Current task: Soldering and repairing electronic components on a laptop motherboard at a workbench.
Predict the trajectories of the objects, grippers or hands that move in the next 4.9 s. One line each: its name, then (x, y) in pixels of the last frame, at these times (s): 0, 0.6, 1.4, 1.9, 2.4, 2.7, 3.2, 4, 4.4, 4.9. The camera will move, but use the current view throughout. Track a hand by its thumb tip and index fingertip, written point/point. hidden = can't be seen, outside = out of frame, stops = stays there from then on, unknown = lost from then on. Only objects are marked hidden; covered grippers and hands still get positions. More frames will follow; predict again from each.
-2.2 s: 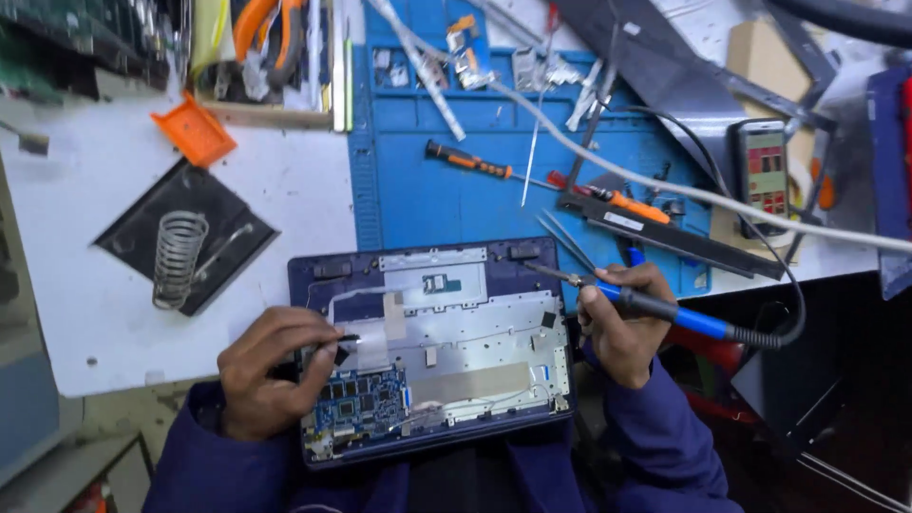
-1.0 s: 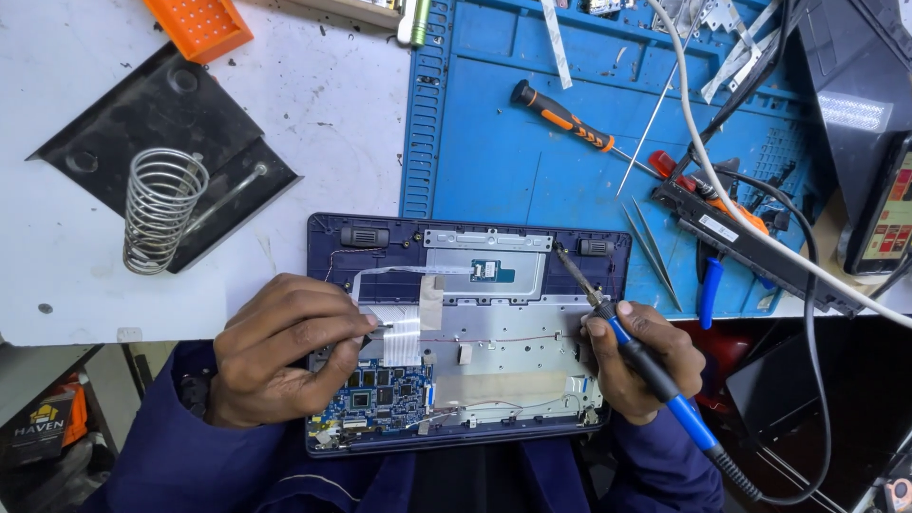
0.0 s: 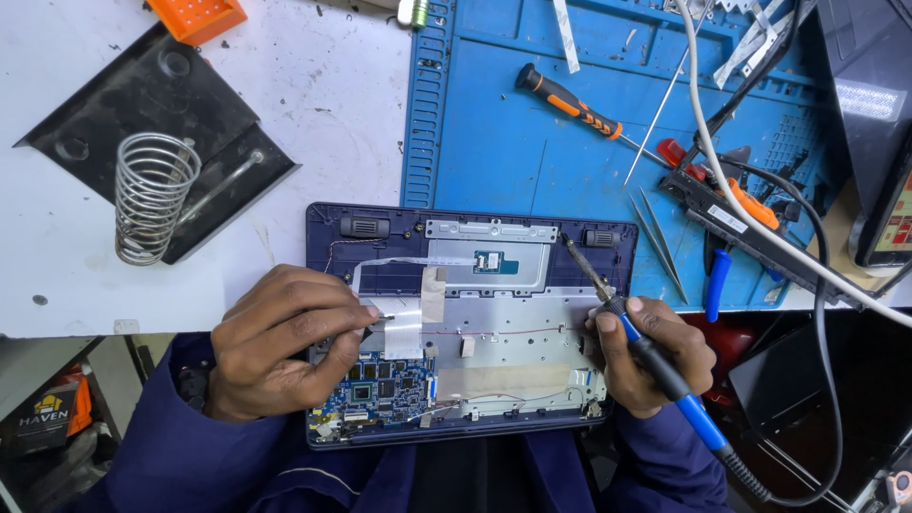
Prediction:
blue and black soldering iron: (658, 366) (654, 365) (651, 361) (651, 361) (651, 363) (653, 362) (656, 359) (679, 366) (718, 356) (715, 444)
small black plastic piece: (379, 321) (380, 320) (378, 320) (379, 320) (378, 321) (380, 320) (379, 320) (383, 320) (374, 357) (394, 418)
left hand: (362, 320)/(369, 317) (363, 319)/(368, 316) (360, 317)/(367, 317) (363, 319)/(368, 316) (361, 320)/(368, 317) (361, 319)/(369, 317) (361, 317)/(368, 317) (359, 319)/(373, 322) (358, 367)/(355, 350) (383, 424)/(373, 432)
right hand: (606, 317)/(634, 315) (603, 317)/(632, 315) (602, 317)/(633, 314) (602, 317)/(634, 312) (604, 318)/(632, 315) (605, 318)/(633, 314) (606, 315)/(632, 313) (625, 317)/(649, 311) (648, 349)/(670, 317) (643, 455)/(676, 425)

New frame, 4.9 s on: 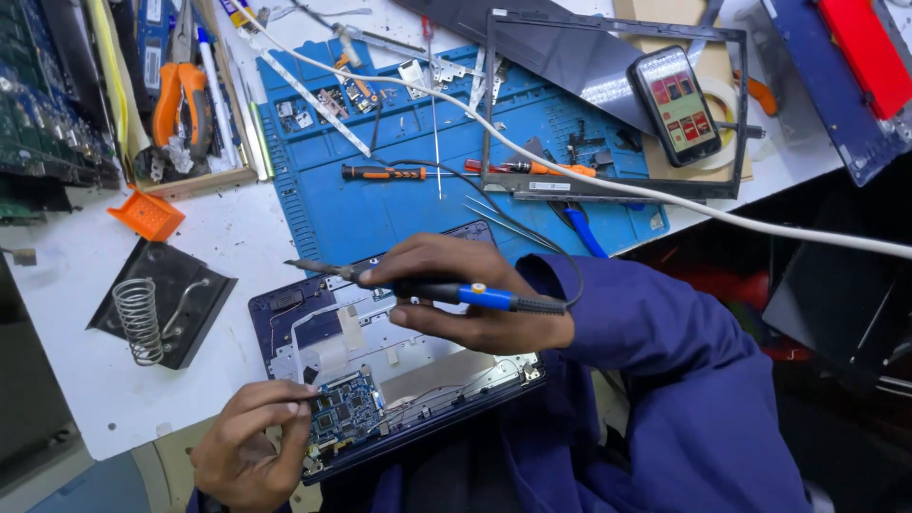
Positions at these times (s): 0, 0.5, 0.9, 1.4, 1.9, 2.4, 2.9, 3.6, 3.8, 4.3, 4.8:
blue and black soldering iron: (432, 291) (505, 266) (527, 279) (542, 294) (564, 229) (537, 241) (534, 253) (524, 282) (510, 284) (581, 275) (565, 272)
small black plastic piece: (311, 398) (289, 402) (396, 284) (474, 292) (386, 242) (391, 224) (389, 224) (381, 223) (381, 222) (381, 224) (386, 234)
left hand: (304, 405)/(293, 409) (280, 405)/(295, 408) (433, 340)/(412, 293) (506, 334)/(482, 295) (378, 251)/(391, 249) (391, 230)/(407, 215) (383, 226)/(396, 221) (380, 227)/(391, 221) (378, 227)/(390, 220) (387, 228)/(395, 221) (404, 247)/(401, 229)
right hand: (392, 316)/(371, 279) (470, 293)/(458, 255) (489, 303)/(488, 281) (505, 316)/(508, 299) (510, 241)/(522, 224) (489, 244)/(503, 239) (486, 248)/(503, 242) (474, 284)/(485, 269) (463, 289)/(470, 276) (529, 280)/(537, 263) (515, 284)/(522, 261)

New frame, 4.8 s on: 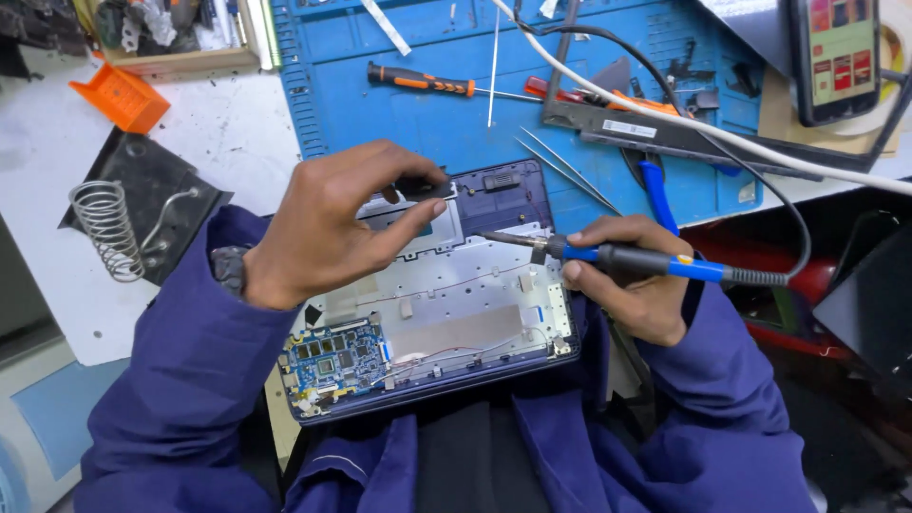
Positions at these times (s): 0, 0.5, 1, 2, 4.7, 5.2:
blue and black soldering iron: (631, 261) (632, 263) (333, 218) (117, 146) stops
small black plastic piece: (419, 187) (427, 247) (371, 273) (290, 309) (270, 309) (268, 311)
left hand: (440, 207)/(439, 183) (436, 267)/(434, 251) (519, 484)/(534, 471) (285, 317)/(286, 312) (265, 314)/(260, 313) (263, 317)/(256, 319)
right hand: (566, 266)/(580, 238) (570, 275)/(581, 249) (314, 259)/(270, 222) (188, 216)/(160, 169) unknown

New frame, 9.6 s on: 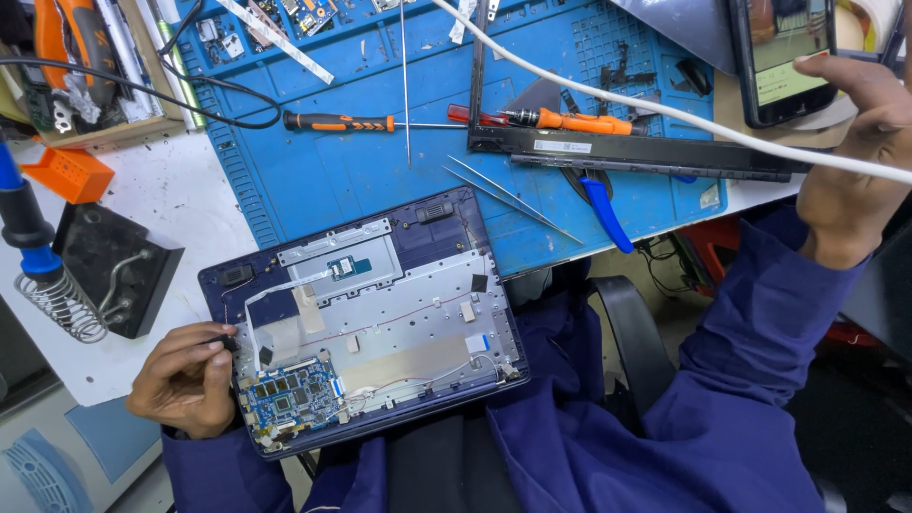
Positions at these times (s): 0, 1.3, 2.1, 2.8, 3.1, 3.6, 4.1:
left hand: (220, 349)/(215, 350) (219, 348)/(215, 348) (207, 373)/(187, 369) (242, 387)/(247, 361) (212, 350)/(210, 339) (202, 355)/(198, 339) (200, 354)/(196, 338)
right hand: (882, 120)/(807, 66) (853, 133)/(791, 58) unknown

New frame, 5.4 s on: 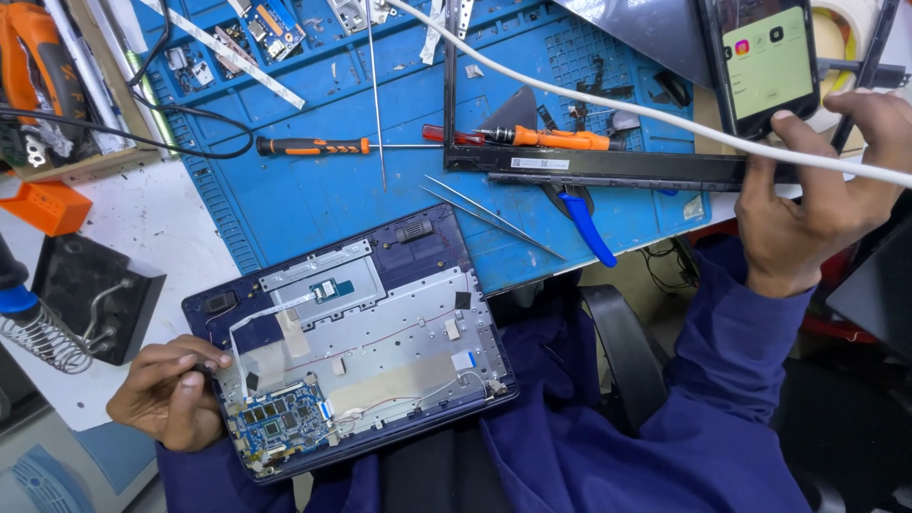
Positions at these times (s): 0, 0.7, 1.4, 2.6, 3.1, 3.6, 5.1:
blue and black soldering iron: (7, 271) (7, 271) (7, 271) (7, 271) (7, 271) (7, 271) outside
left hand: (193, 371)/(190, 356) (196, 371)/(192, 358) (195, 371)/(195, 359) (191, 372)/(191, 360) (191, 373)/(189, 361) (203, 384)/(199, 376) outside/(2, 262)
right hand: (784, 112)/(784, 116) (795, 114)/(778, 117) (799, 129)/(802, 82) unknown

